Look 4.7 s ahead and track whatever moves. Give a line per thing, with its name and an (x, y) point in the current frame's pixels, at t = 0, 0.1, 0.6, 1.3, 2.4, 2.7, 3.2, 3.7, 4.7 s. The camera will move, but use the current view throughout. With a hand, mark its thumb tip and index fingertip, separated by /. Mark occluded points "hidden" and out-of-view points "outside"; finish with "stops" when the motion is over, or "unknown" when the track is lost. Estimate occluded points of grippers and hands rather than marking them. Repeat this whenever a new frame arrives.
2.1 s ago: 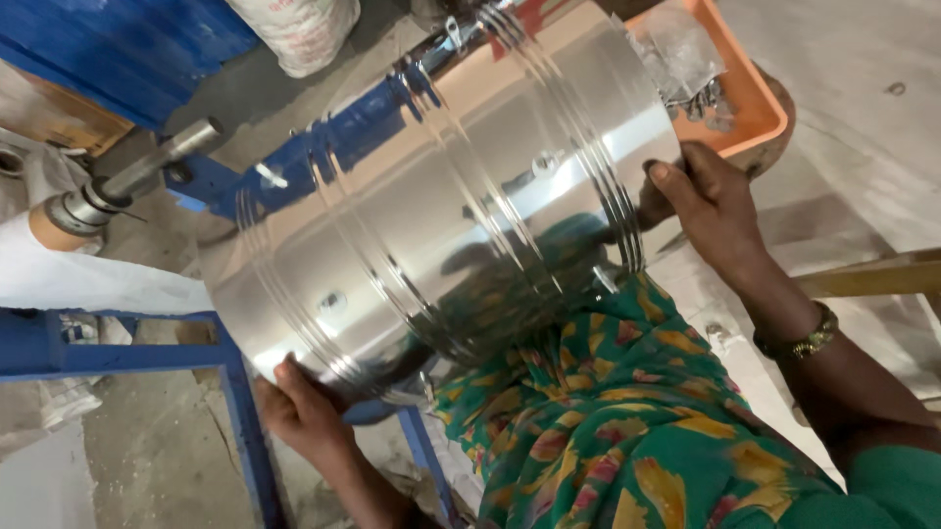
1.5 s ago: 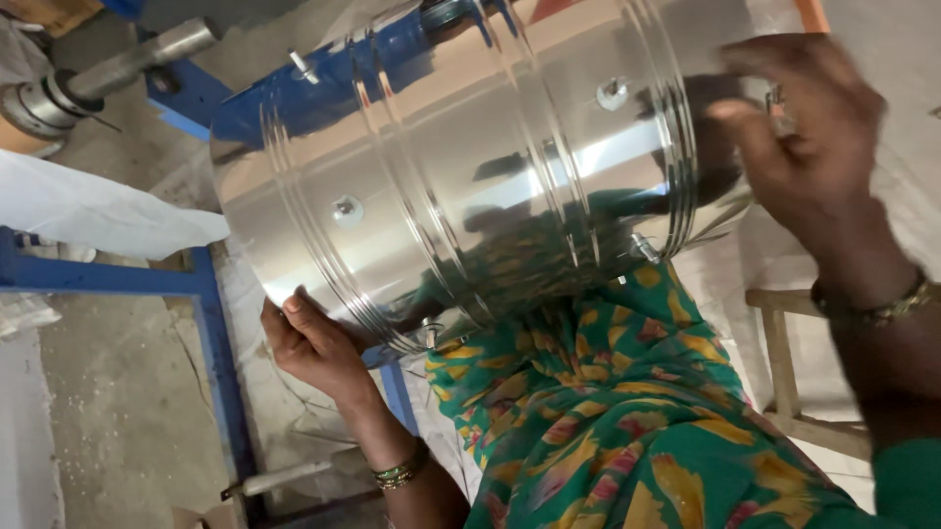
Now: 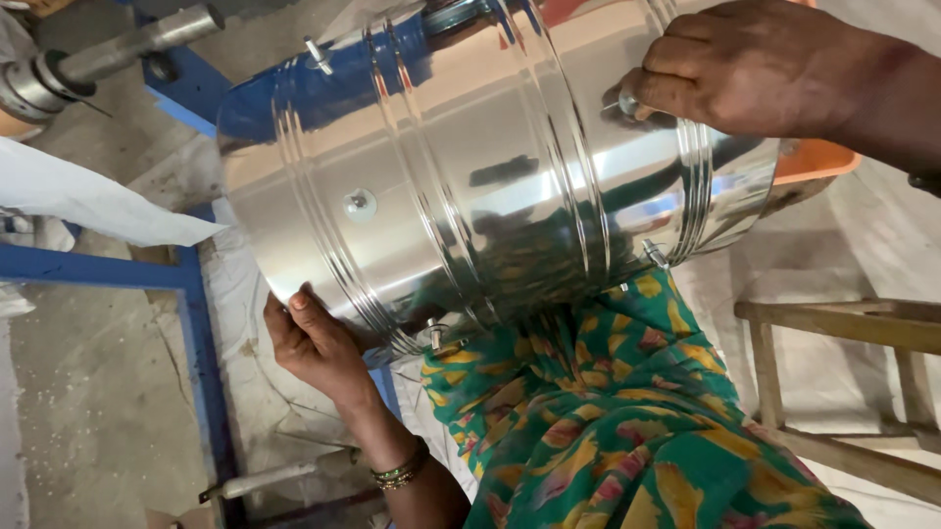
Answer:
shiny ribbed steel drum: (493, 165) (491, 164) (486, 174) (479, 171) (503, 159) (537, 180) (499, 159) (511, 158) (483, 165)
left hand: (294, 296)/(293, 280) (293, 295)/(292, 278) (293, 290)/(305, 282) (294, 286)/(315, 288) (339, 335)/(360, 338) (297, 323)/(321, 329) (409, 261)/(353, 216) (417, 254)/(402, 211) (382, 182)/(367, 139)
right hand: (680, 103)/(641, 81) (671, 109)/(642, 79) (695, 192)/(689, 177) (644, 242)/(666, 268) (725, 215)/(720, 210) (794, 151)/(790, 174) (744, 109)/(750, 109) (666, 229)/(652, 210) (655, 145)/(665, 122)

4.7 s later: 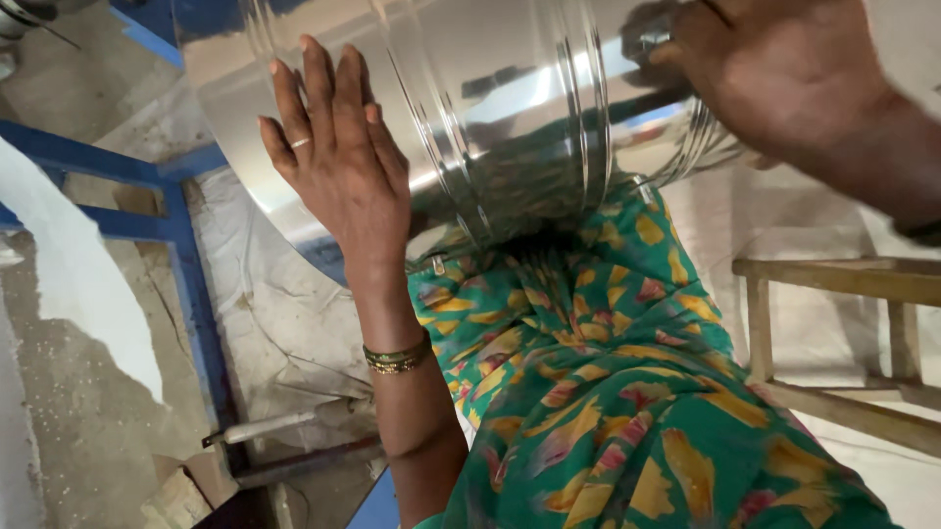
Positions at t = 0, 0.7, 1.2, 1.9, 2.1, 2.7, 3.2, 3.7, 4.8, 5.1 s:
shiny ribbed steel drum: (485, 81) (473, 81) (481, 76) (479, 59) (481, 63) (510, 33) (489, 26) (486, 30) stops
left hand: (366, 102)/(347, 47) (364, 103)/(348, 50) (368, 106)/(354, 55) (378, 101)/(363, 44) (382, 101)/(365, 46) (409, 135)/(390, 126) (382, 134)/(345, 146) (354, 129)/(343, 167) (347, 141)/(337, 172) (354, 139)/(325, 154)
right hand: (686, 55)/(701, 25) (730, 39)/(694, 57) (647, 33)/(664, 36) (678, 34)/(678, 41) (670, 43)/(677, 43) (818, 17)/(801, 22) (796, 45)/(754, 97) (775, 57)/(736, 105) (772, 64)/(732, 113) (769, 64)/(733, 113)

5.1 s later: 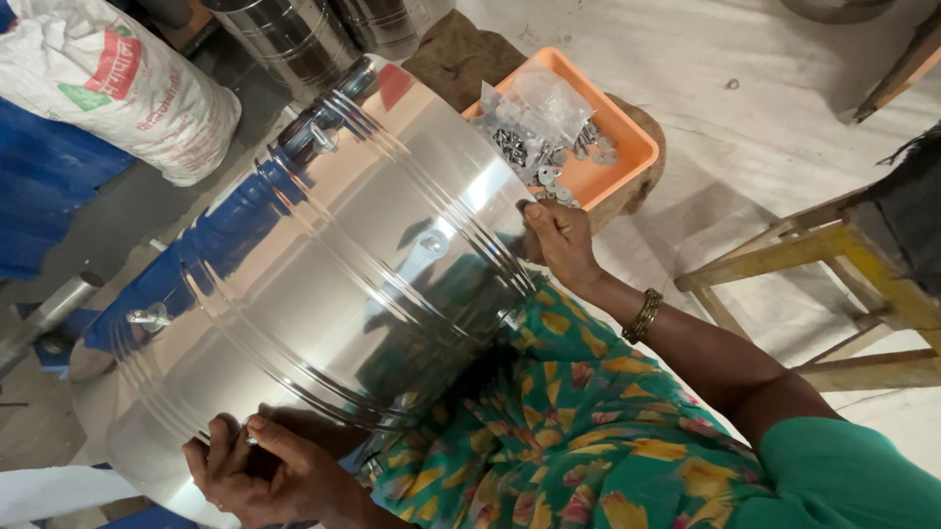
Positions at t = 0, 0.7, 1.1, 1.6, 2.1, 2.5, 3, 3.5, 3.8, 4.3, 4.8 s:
shiny ribbed steel drum: (316, 297) (332, 277) (350, 286) (346, 292) (333, 304) (329, 306) (310, 313) (323, 318) (325, 303) (322, 296) (356, 281)
left hand: (247, 422)/(230, 443) (268, 498)/(295, 484) (281, 519)/(318, 510) (213, 478)/(198, 479) (261, 416)/(213, 388) (254, 398)/(214, 363) (261, 407)/(219, 373) (263, 391)/(215, 362) (250, 376)/(206, 347) (254, 398)/(218, 367) outside/(315, 501)
right hand: (534, 208)/(538, 240) (549, 211)/(547, 233) (559, 218)/(562, 252) (528, 182)/(523, 177) (525, 193)/(525, 162) (457, 266)/(457, 236) (453, 264)/(476, 244) (444, 248)/(466, 232) (496, 242)/(515, 232) (535, 206)/(546, 188) (583, 238)/(590, 259)

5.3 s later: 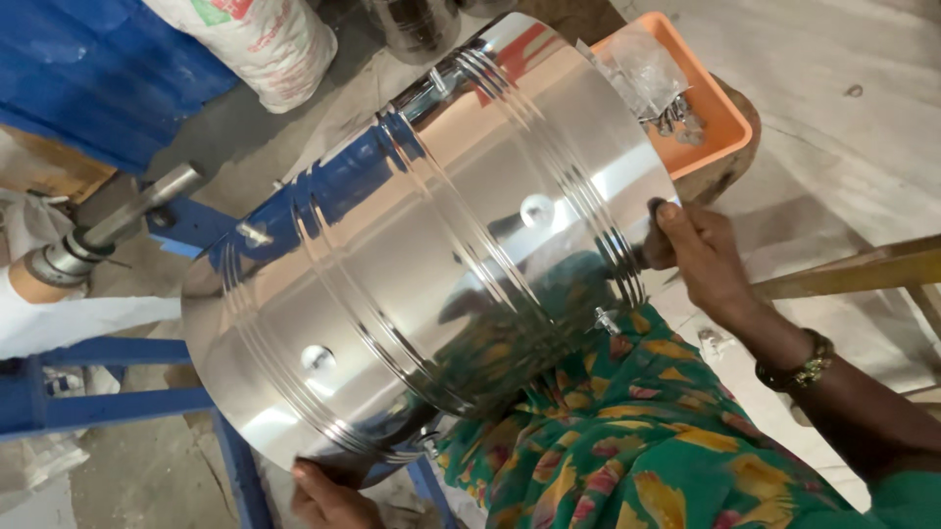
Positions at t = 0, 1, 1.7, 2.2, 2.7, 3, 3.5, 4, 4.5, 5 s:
shiny ribbed steel drum: (429, 253) (401, 248) (395, 253) (399, 247) (413, 232) (416, 228) (433, 242) (417, 243) (419, 234) (405, 234)
left hand: (295, 466)/(322, 445) (259, 266)/(196, 305) (253, 312)/(180, 341) (256, 300)/(186, 320) (287, 388)/(270, 387) (339, 448)/(365, 431) (306, 459)/(340, 459) (267, 371)/(201, 379) (278, 236)/(229, 224) (258, 206)/(223, 212)
right hand: (664, 207)/(659, 238) (605, 178)/(596, 136) (529, 222)/(510, 194) (540, 191)/(525, 179) (625, 164)/(631, 130) (648, 237)/(623, 248) (667, 228)/(646, 242) (629, 170)/(620, 167) (582, 234)/(580, 189) (539, 246)/(524, 213)

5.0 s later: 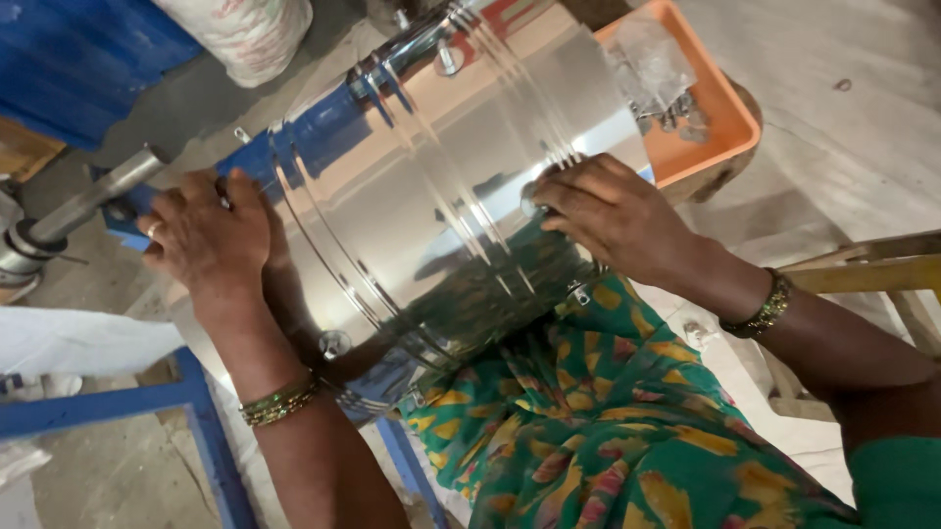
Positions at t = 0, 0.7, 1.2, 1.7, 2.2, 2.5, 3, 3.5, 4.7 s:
left hand: (247, 177)/(208, 181) (247, 186)/(233, 159) (246, 185)/(231, 158) (250, 185)/(233, 160) (246, 192)/(228, 166) (240, 201)/(223, 175) (246, 202)/(223, 203) (252, 237)/(225, 253) (255, 240)/(231, 233)
right hand: (546, 231)/(533, 195) (562, 215)/(547, 204) (540, 224)/(548, 192) (536, 209)/(581, 235) (551, 224)/(564, 232) (746, 145)/(739, 183) outside/(914, 162) outside/(909, 166) (774, 157)/(736, 169)

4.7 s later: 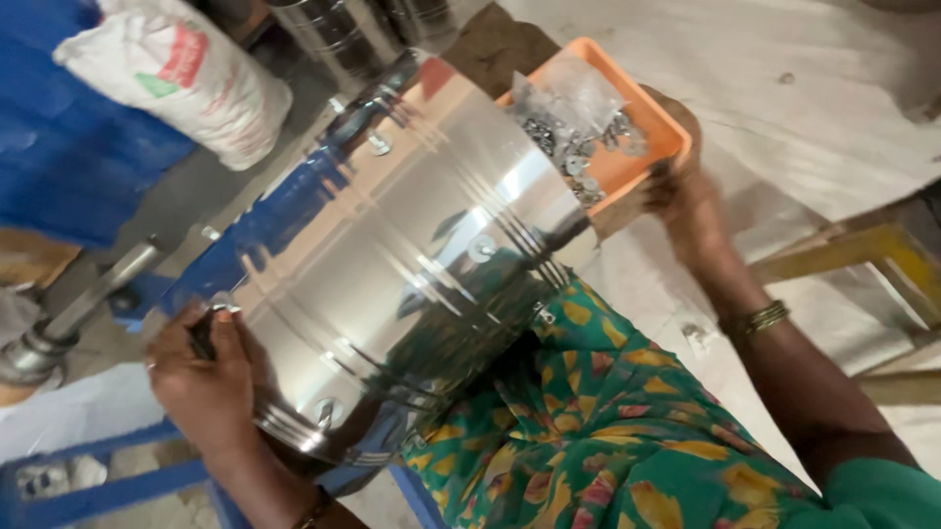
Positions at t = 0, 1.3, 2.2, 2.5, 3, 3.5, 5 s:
shiny ribbed steel drum: (375, 267) (355, 282) (336, 296) (343, 295) (339, 300) (352, 291) (385, 264)
left hand: (221, 318)/(197, 317) (235, 426)/(167, 432) (256, 384)/(220, 356) (261, 382)/(226, 355) (261, 377)/(229, 352) (259, 363)/(225, 339) (336, 489)/(362, 472)
right hand: (690, 149)/(660, 165) (518, 153)/(515, 114) (454, 246)/(430, 221) (454, 240)/(439, 220) (454, 219)/(448, 204) (482, 248)/(493, 228) (577, 250)/(574, 248)

